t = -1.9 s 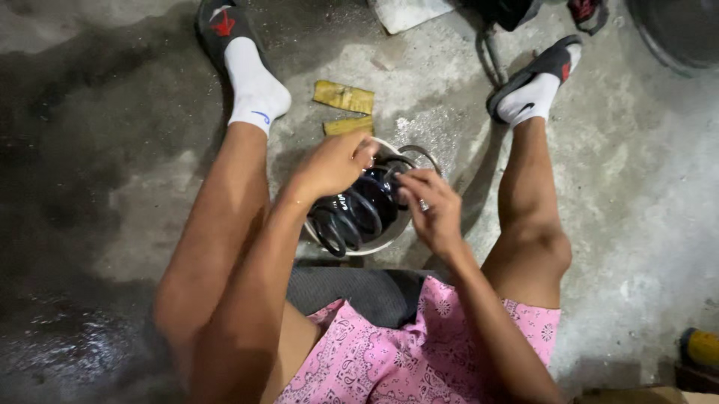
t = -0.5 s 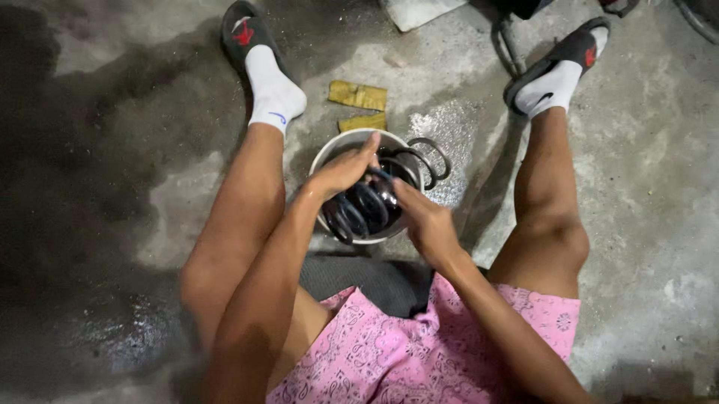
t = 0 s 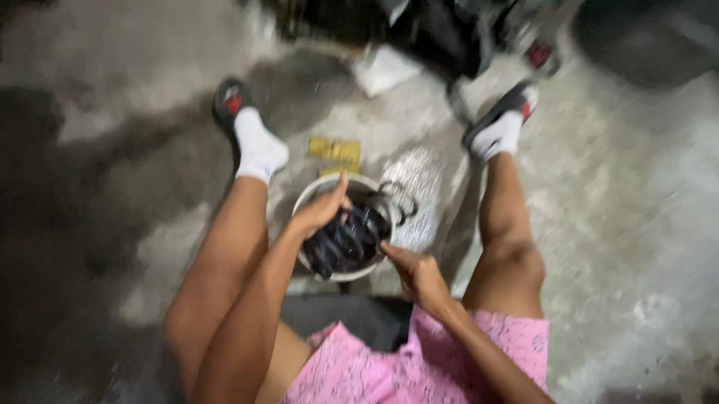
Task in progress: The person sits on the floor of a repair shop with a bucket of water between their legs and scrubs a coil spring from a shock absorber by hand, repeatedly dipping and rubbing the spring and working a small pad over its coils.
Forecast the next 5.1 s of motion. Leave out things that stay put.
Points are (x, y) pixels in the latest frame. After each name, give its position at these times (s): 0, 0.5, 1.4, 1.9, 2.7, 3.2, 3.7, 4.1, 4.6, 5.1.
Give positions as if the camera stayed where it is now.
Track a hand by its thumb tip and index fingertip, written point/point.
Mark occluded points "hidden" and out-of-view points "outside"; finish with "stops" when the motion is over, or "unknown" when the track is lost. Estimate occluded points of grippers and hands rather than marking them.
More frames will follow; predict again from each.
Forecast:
black coil spring: (355, 232) (365, 219) (356, 234) (359, 226) (356, 236) (359, 235) (350, 223) stops
small dark scrubbing pad: (381, 246) (456, 175) (387, 200) (366, 230) (361, 220) (361, 222) (363, 176) hidden hidden hidden
left hand: (347, 175)/(351, 216) (365, 166)/(362, 157) (356, 210)/(353, 218) (357, 203)/(351, 213) (347, 206)/(343, 226) (344, 190)/(349, 223) (366, 187)/(357, 180) (344, 205)/(342, 209) (340, 230)/(339, 237) (332, 214)/(327, 208)
right hand: (398, 258)/(385, 238) (469, 177)/(461, 172) (402, 200)/(398, 193) (386, 242)/(364, 231) (384, 232)/(355, 220) (383, 235)/(359, 223) (372, 179)/(366, 169) (364, 182)/(351, 162) (375, 211)/(362, 181) (375, 211)/(359, 177)

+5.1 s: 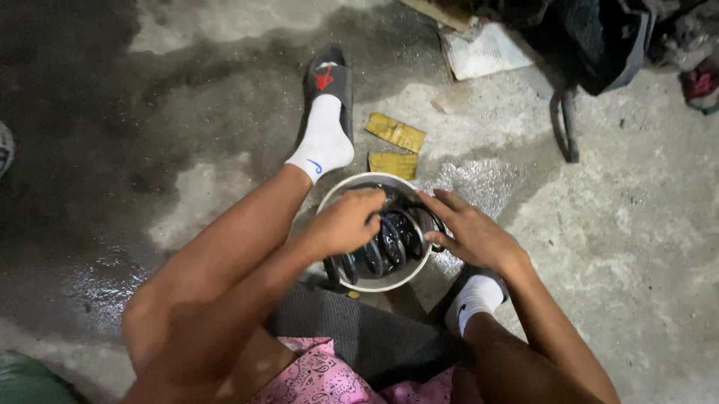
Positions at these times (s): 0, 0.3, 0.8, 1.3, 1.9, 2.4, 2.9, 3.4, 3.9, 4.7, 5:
black coil spring: (388, 239) (387, 241) (389, 249) (395, 248) (396, 249) (396, 248) (395, 249) (398, 247) (409, 244) (408, 248) (414, 242)
left hand: (375, 222)/(371, 213) (386, 231)/(384, 221) (391, 238)/(396, 228) (398, 224)/(392, 224) (403, 221)/(395, 228) (399, 211)/(389, 222) (402, 209)/(392, 214) (408, 201)/(400, 198) (417, 206)/(409, 213) (406, 235)/(412, 220) (420, 233)/(421, 226)
right hand: (422, 237)/(418, 191) (416, 231)/(412, 202) (408, 260)/(404, 243) (398, 257)/(411, 251) (408, 273)/(402, 241) (413, 293)/(404, 250) (416, 301)/(402, 256) (421, 286)/(402, 242) (456, 287)/(426, 260) (427, 312)/(411, 236) (441, 286)/(421, 234)

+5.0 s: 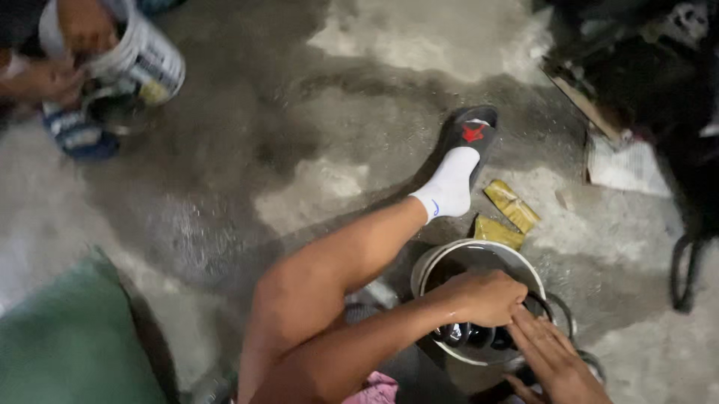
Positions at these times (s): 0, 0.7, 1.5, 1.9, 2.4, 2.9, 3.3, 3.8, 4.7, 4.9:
black coil spring: (500, 321) (527, 308) (527, 308) (508, 319) (489, 324) (492, 331) stops
small dark scrubbing pad: hidden hidden hidden hidden hidden (528, 297) (505, 287) (529, 310) (519, 311) (520, 310)
left hand: (508, 314)/(508, 306) (596, 243)/(577, 253) (585, 248)/(574, 230) (505, 329)/(475, 295) (485, 357)/(477, 297) (512, 307)/(518, 276) (495, 271)/(501, 263) (526, 327)/(546, 304) (508, 318)/(510, 310) (510, 318)/(514, 308)
right hand: (507, 375)/(511, 317) (618, 314)/(596, 296) (590, 254)/(579, 232) (479, 291)/(466, 283) (461, 297)/(440, 281) (523, 312)/(526, 285) (509, 298)/(521, 286) (529, 315)/(548, 305) (523, 320)/(530, 316) (519, 319)/(527, 315)

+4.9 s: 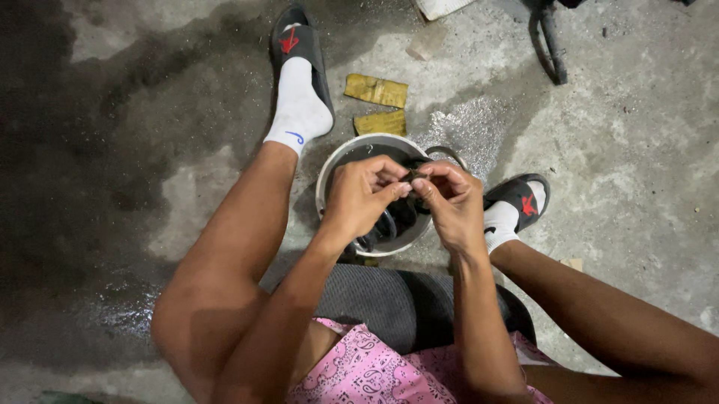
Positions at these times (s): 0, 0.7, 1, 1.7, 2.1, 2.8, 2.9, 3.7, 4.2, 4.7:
black coil spring: (392, 209) (392, 209) (393, 209) (408, 208) (409, 207) (398, 205) (399, 204) (389, 205) stops
small dark scrubbing pad: (411, 176) (414, 172) (416, 170) (389, 181) (399, 180) (396, 180) (396, 179) (414, 208) (392, 183) (388, 179)
left hand: (407, 188)/(406, 177) (412, 178)/(408, 172) (411, 180)/(404, 175) (390, 184)/(390, 189) (390, 185)/(393, 188) (374, 179)/(386, 181) (371, 181)/(384, 182) (359, 183)/(374, 181) (359, 184)/(372, 184) (358, 177)/(360, 176)
right hand: (415, 183)/(419, 176) (421, 181)/(422, 175) (422, 181)/(421, 171) (405, 197)/(402, 184) (413, 202)/(412, 190) (408, 195)/(407, 188) (410, 203)/(407, 194) (410, 197)/(406, 192) (403, 200)/(399, 193) (398, 194)/(396, 184)

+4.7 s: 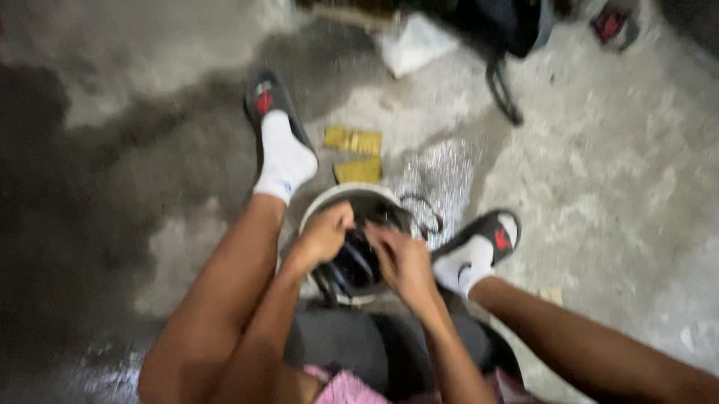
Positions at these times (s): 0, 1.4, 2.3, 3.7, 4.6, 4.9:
black coil spring: (368, 247) (380, 243) (388, 233) (376, 241) stops
small dark scrubbing pad: (365, 227) (395, 254) (411, 244) (455, 282) (462, 273) (440, 257)
left hand: (338, 223)/(341, 223) (350, 219)/(351, 220) (363, 206)/(364, 205) (357, 198)/(358, 208) (388, 281)/(397, 241) (395, 322)/(397, 321)
right hand: (375, 240)/(373, 230) (398, 268)/(397, 255) (407, 254)/(410, 237) (453, 283)/(453, 277) (467, 268)/(465, 259) (442, 257)/(438, 250)

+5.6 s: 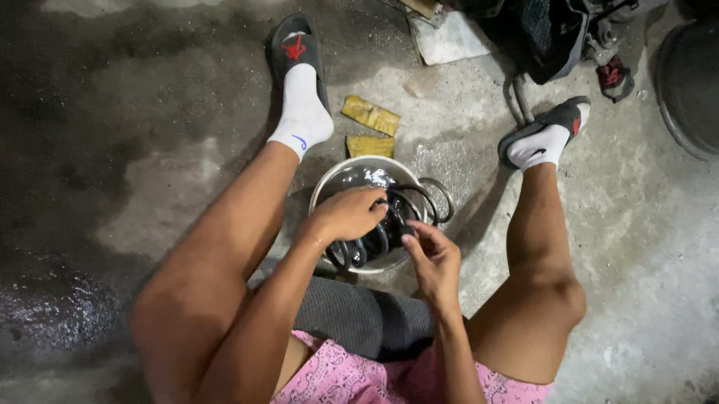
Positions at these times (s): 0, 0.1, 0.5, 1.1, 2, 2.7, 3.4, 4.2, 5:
small dark scrubbing pad: (408, 231) (403, 227) (400, 234) (403, 242) (393, 212) (397, 221) (390, 207) (404, 242) (424, 238)
right hand: (405, 235)/(408, 222) (401, 231)/(406, 219) (402, 238)/(408, 241) (402, 233)/(411, 242) (398, 225)/(407, 236) (400, 228)/(408, 237) (391, 218)/(402, 221) (399, 238)/(410, 248) (418, 240)/(420, 231)

